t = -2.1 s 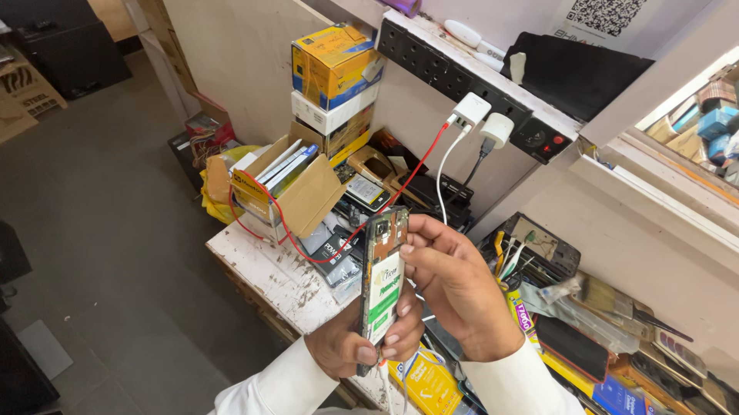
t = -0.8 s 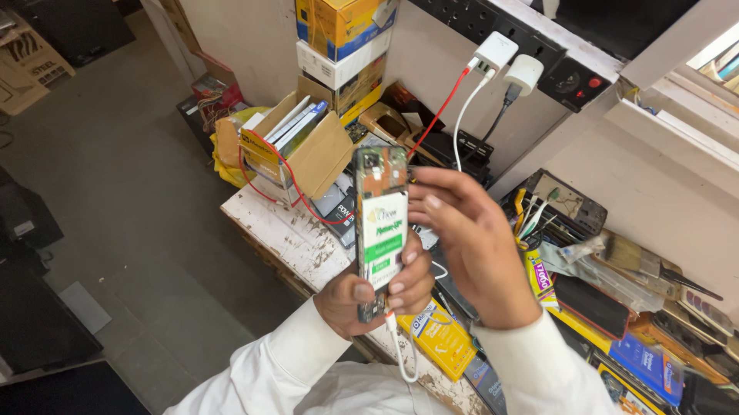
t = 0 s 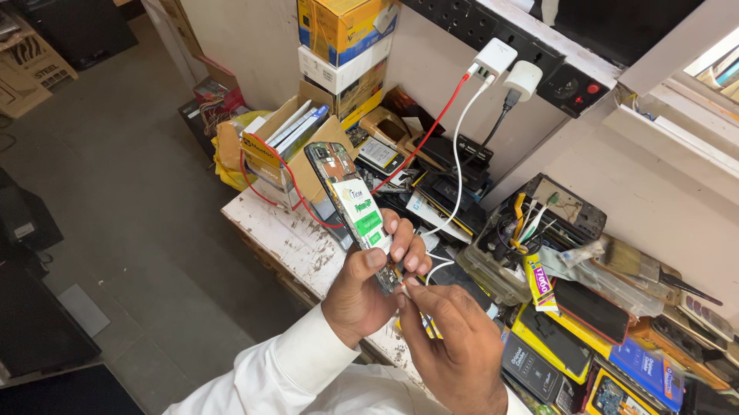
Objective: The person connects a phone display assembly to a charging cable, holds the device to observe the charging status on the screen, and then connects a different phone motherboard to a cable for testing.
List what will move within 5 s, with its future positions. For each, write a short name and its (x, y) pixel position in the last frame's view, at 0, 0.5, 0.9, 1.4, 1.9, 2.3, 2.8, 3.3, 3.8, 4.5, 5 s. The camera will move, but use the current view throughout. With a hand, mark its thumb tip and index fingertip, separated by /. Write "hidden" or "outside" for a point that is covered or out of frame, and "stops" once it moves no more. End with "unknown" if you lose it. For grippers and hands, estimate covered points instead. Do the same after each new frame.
backless smartphone with white and green battery: (354, 217) (354, 219) (368, 221) (367, 221) (371, 224) (380, 233) (384, 234) (389, 242) (427, 223) (386, 205) (351, 178)
white charging cable: (445, 224) (444, 224) (443, 221) (444, 225) (450, 229) (454, 230) (459, 231) (452, 229) (448, 142) (420, 200) (420, 200)
left hand: (381, 256)/(387, 232) (372, 260)/(389, 237) (393, 271)/(399, 242) (394, 257)/(402, 240) (391, 252)/(403, 244) (397, 283)/(420, 252) (400, 283)/(422, 253) (426, 299)/(427, 260) (474, 277)/(426, 236) (431, 247)/(383, 223) (379, 217)/(335, 187)
right hand: (402, 302)/(411, 288) (400, 310)/(408, 285) (402, 316)/(405, 281) (421, 308)/(431, 290) (426, 311)/(433, 295) (429, 327)/(442, 314) (430, 332)/(439, 315) (438, 331)/(451, 315) (451, 292)/(458, 279) (433, 292)/(455, 264) (459, 338)/(475, 323)

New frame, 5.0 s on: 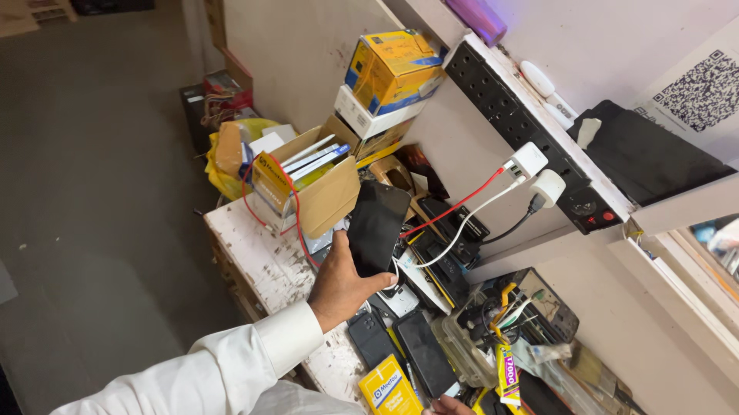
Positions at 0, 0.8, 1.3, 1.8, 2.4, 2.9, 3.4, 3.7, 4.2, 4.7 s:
backless smartphone with white and green battery: (375, 231) (365, 226) (391, 242) (388, 246) (383, 243) (380, 237) (381, 236) (382, 237) (381, 239) (351, 134)
white charging cable: (430, 262) (430, 262) (430, 277) (429, 279) (425, 280) (422, 280) (425, 281) (424, 281) (425, 279) (418, 289)
left hand: (394, 277)/(356, 234) (379, 276)/(354, 235) (398, 294)/(380, 252) (393, 298)/(383, 250) (392, 294)/(375, 259) (393, 285)/(380, 254) (394, 284)/(382, 253) (396, 286)/(381, 254) (395, 288)/(378, 259) (378, 189)/(364, 170)
right hand: (425, 403)/(443, 389) (370, 398)/(385, 390) (357, 328)/(364, 323) (361, 328)/(367, 327) (358, 324)/(365, 321) (358, 321)/(364, 320) (359, 320)/(364, 321) (360, 320)/(365, 321) (358, 320)/(365, 323) (341, 336)/(347, 348)

